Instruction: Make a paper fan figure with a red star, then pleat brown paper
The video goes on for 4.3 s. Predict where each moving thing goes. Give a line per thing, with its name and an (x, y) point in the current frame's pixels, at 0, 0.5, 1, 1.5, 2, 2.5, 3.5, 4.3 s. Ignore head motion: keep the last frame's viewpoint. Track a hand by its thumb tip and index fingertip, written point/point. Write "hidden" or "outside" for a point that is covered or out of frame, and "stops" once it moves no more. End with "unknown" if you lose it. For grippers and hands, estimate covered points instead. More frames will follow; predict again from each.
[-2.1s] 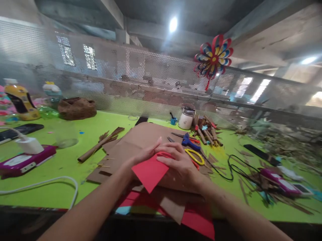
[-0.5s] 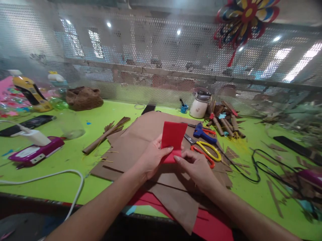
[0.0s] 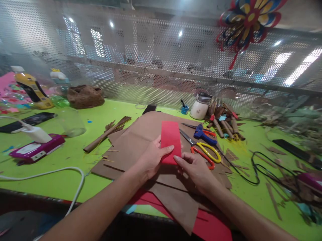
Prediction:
small red paper: (171, 141) (173, 150) (174, 144) (176, 145) (180, 144) (184, 156) (170, 160) (180, 159)
left hand: (177, 146)/(176, 139) (177, 146)/(177, 147) (177, 146)/(175, 136) (181, 148)/(177, 138) (182, 150)/(180, 140) (180, 148)/(189, 156) (177, 145)/(182, 148) (185, 155)/(186, 159)
right hand: (174, 156)/(178, 168) (176, 157)/(178, 166) (174, 159)/(177, 166) (182, 152)/(183, 157) (188, 146)/(186, 152) (197, 141)/(191, 139) (188, 163)/(177, 154) (188, 148)/(185, 148)

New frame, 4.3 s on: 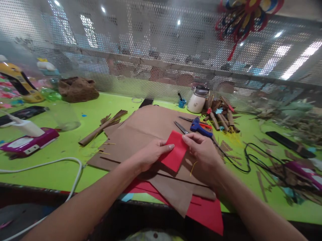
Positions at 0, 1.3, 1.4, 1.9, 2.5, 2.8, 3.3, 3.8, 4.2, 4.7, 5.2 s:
small red paper: (175, 151) (174, 143) (173, 143) (174, 147) (176, 144) (176, 143) (175, 145) (173, 146) (172, 147) (175, 141) (172, 141)
left hand: (180, 146)/(181, 151) (172, 141)/(167, 144) (172, 140)/(167, 144) (170, 141)/(171, 142) (170, 131)/(176, 137) (178, 141)/(180, 141) (177, 138)/(181, 143) (174, 136)/(176, 143) (176, 140)/(173, 147) (181, 146)/(178, 144) (177, 142)/(178, 143)
right hand: (183, 140)/(180, 140) (180, 145)/(177, 143) (180, 145)/(176, 144) (180, 147)/(177, 142) (189, 144)/(183, 141) (188, 144)/(181, 141) (187, 144)/(180, 142) (183, 148)/(178, 142) (177, 144)/(175, 145) (182, 139)/(177, 142) (181, 139)/(176, 142)

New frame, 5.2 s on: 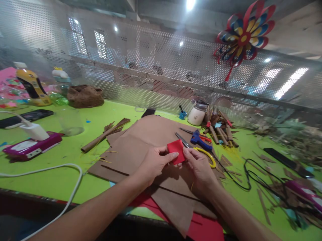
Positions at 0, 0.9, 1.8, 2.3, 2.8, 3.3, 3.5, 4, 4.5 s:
small red paper: (176, 152) (180, 157) (183, 159) (182, 159) (179, 155) (176, 152) (177, 151) (176, 147) (181, 154)
left hand: (181, 154)/(181, 155) (181, 159)/(180, 160) (182, 156)/(174, 164) (180, 152)/(176, 160) (177, 148)/(173, 158) (175, 146)/(171, 155) (176, 147)/(173, 153) (173, 147)/(171, 152) (179, 154)/(175, 158)
right hand: (185, 150)/(179, 154) (185, 151)/(182, 152) (188, 149)/(185, 152) (187, 149)/(184, 154) (184, 150)/(185, 162) (181, 153)/(184, 168) (183, 152)/(186, 169) (181, 153)/(183, 166) (186, 149)/(190, 162)

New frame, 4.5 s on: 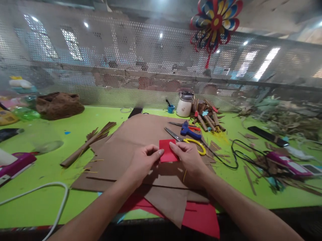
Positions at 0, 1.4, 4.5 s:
small red paper: (168, 151) (162, 142) (142, 135)
left hand: (166, 151)/(163, 156) (161, 146)/(162, 147) (140, 133)/(141, 130)
right hand: (171, 144)/(178, 157) (164, 152)/(166, 163) unknown

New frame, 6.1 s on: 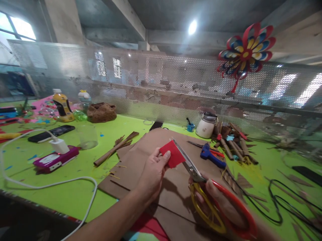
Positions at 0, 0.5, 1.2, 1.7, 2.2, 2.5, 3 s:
small red paper: (172, 154) (173, 155) (192, 174) (199, 186) (192, 172) (194, 179) (193, 171)
scissors with yellow and orange handles: (204, 185) (209, 175) (212, 169) (209, 172) (212, 170) stops
left hand: (173, 152)/(172, 149) (174, 153)/(174, 151) (192, 174)/(195, 167) (198, 182)/(200, 170) (188, 170)/(185, 170) (192, 174)/(186, 175) (191, 170)/(190, 172)
right hand: (205, 181)/(193, 185) (204, 174)/(198, 174) (201, 174)/(200, 162) (202, 183)/(194, 167) unknown

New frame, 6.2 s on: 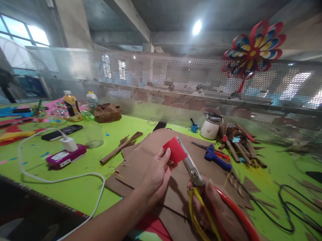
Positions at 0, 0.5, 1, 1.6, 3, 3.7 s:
small red paper: (175, 150) (178, 154) (179, 156) (180, 160) (183, 168) (170, 153)
scissors with yellow and orange handles: (202, 189) (203, 187) (206, 183) (209, 176) (203, 177) (203, 177)
small red paper: hidden hidden hidden hidden (193, 165) (197, 172)
left hand: (172, 149)/(174, 145) (175, 151)/(178, 148) (176, 154)/(181, 149) (180, 156)/(181, 156) (190, 166)/(194, 163) (170, 153)/(168, 146)
right hand: (205, 181)/(190, 188) (204, 180)/(190, 186) (206, 177)/(193, 182) (209, 173)/(208, 168) (201, 163)/(200, 173) (198, 177)/(193, 170)

